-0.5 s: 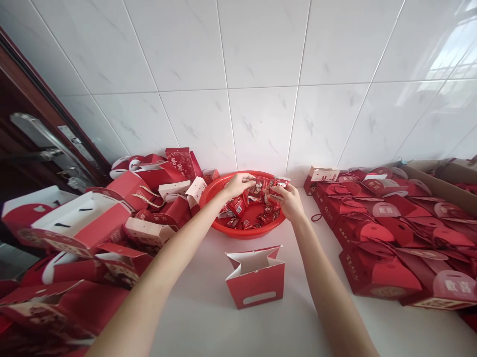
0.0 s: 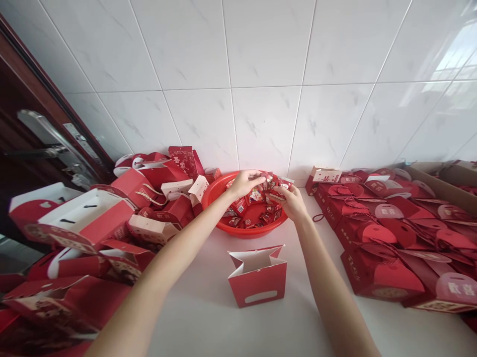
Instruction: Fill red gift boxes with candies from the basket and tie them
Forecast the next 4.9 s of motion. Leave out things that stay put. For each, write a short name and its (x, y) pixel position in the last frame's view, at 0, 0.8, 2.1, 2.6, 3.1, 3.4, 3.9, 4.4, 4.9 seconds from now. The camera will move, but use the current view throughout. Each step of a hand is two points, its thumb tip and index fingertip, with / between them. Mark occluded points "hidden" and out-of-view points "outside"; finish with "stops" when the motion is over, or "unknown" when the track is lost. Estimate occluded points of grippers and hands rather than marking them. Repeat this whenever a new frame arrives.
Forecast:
handful of red wrapped candies: (277, 187) (278, 187) (277, 186) (276, 186) (274, 185) (268, 186) (300, 183) (297, 199) (275, 247)
left hand: (270, 180)/(266, 182) (256, 227)/(255, 220) (253, 199)/(254, 190) (251, 195)/(252, 191) (249, 188)/(248, 174) (255, 193)/(251, 177) (241, 268)/(249, 269) (257, 271)/(262, 241) (251, 283)/(269, 235)
right hand: (272, 186)/(275, 185) (271, 188)/(276, 188) (271, 187)/(275, 186) (272, 188)/(276, 186) (269, 189)/(272, 186) (262, 191)/(264, 186) (288, 190)/(291, 187) (286, 209)/(287, 197) (276, 258)/(260, 251)

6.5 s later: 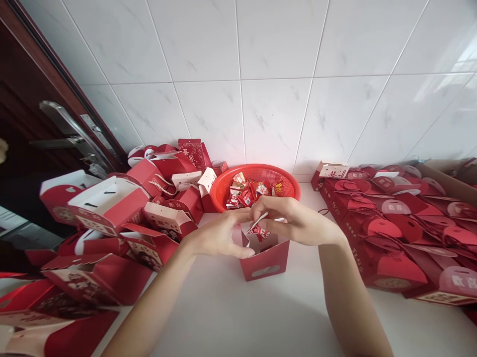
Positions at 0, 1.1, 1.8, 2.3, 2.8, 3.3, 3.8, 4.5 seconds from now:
red gift box with window: (265, 257) (288, 209) (296, 212) (296, 210) (372, 143) (432, 170) outside hidden
handful of red wrapped candies: (260, 231) (288, 231) (293, 231) (292, 230) (354, 159) hidden hidden hidden
left hand: (255, 252)/(268, 224) (269, 170)/(269, 146) (282, 182)/(282, 173) (274, 178)/(275, 168) (253, 173)/(251, 162) (244, 176)/(245, 175) (212, 169)/(214, 166) (133, 173)/(129, 162)
right hand: (263, 225)/(258, 226) (294, 179)/(285, 173) (317, 171)/(297, 165) (310, 176)/(299, 179) (387, 132)/(383, 140) unknown

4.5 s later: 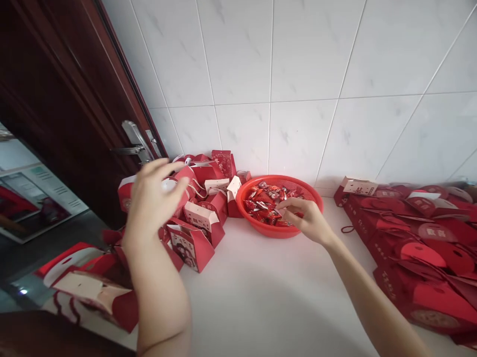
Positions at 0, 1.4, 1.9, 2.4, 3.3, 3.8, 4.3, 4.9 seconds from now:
red gift box with cord handles: (173, 195) (275, 270) (282, 266) stops
pink candy packet: (284, 208) (284, 208) (284, 208) (284, 208) (284, 202) (284, 199) (294, 191) (293, 196)
left hand: (189, 177)/(187, 168) (252, 233)/(264, 233) (262, 224)/(269, 228) (268, 207)/(275, 194) (275, 186)/(276, 188) (270, 184)/(267, 176) unknown
right hand: (280, 210)/(277, 212) (294, 265)/(271, 240) (298, 255)/(281, 236) (298, 209)/(293, 207) (288, 215)/(282, 207) (286, 201)/(287, 204) (301, 181)/(302, 194) (300, 185)/(297, 191)

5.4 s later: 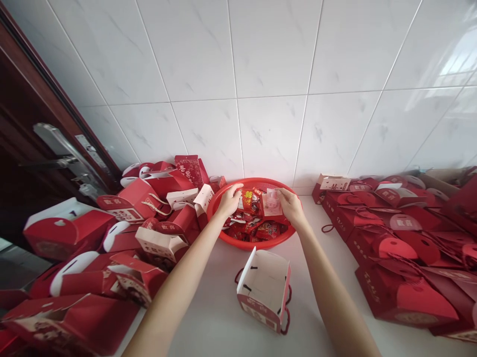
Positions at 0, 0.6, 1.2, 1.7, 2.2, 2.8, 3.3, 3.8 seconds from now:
pink candy packet: (272, 202) (278, 211) (279, 221) stops
left hand: (239, 191)/(246, 185) (241, 188)/(242, 184) (252, 200)/(251, 199) (249, 223)/(251, 211) (252, 204)/(253, 203) (249, 205)/(245, 206) (251, 225)/(245, 220) (258, 192)/(257, 192)

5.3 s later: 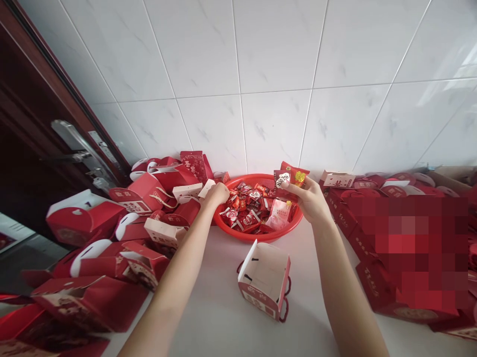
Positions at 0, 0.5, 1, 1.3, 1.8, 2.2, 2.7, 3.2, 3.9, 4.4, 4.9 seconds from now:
bunch of candies with orange-red packet: (291, 179) (290, 178) (291, 179) (290, 178) (292, 177) (289, 180) (285, 184) (288, 191) (273, 233) (288, 220) (272, 233)
small bunch of wrapped candies: hidden hidden hidden hidden (239, 188) (240, 191) (239, 205) (240, 224) (244, 234) (260, 279) (260, 279)
left hand: (231, 196)/(232, 196) (237, 194)/(239, 191) (235, 198)/(239, 194) (240, 198)/(243, 194) (248, 184)/(246, 188) (254, 186)/(250, 172) (252, 190)/(251, 188) (255, 204)/(264, 212) (257, 245)/(268, 227) (266, 253)/(276, 252) (249, 310)/(269, 265)
right hand: (281, 183)/(285, 179) (281, 183)/(284, 178) (281, 183)/(284, 178) (280, 183)/(283, 178) (282, 183)/(286, 177) (279, 186)/(278, 178) (275, 191)/(276, 184) (274, 207)/(276, 189) (273, 257)/(264, 236) (281, 247)/(272, 223) (264, 258)/(255, 236)

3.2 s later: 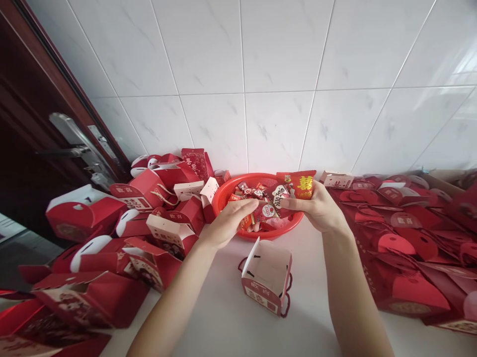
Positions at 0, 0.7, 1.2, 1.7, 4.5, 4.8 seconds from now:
bunch of candies with orange-red packet: (294, 188) (279, 229) (295, 216) (278, 229) (269, 278) (269, 278)
small bunch of wrapped candies: (245, 220) (248, 231) (264, 275) (264, 275) hidden hidden
left hand: (260, 201)/(268, 210) (261, 241)/(272, 224) (270, 250)/(280, 249) (253, 304)/(271, 261) unknown
right hand: (280, 204)/(280, 187) (278, 252)/(269, 232) (287, 242)/(279, 220) (270, 253)/(261, 232) (275, 264)/(261, 267) (287, 260)/(275, 251)

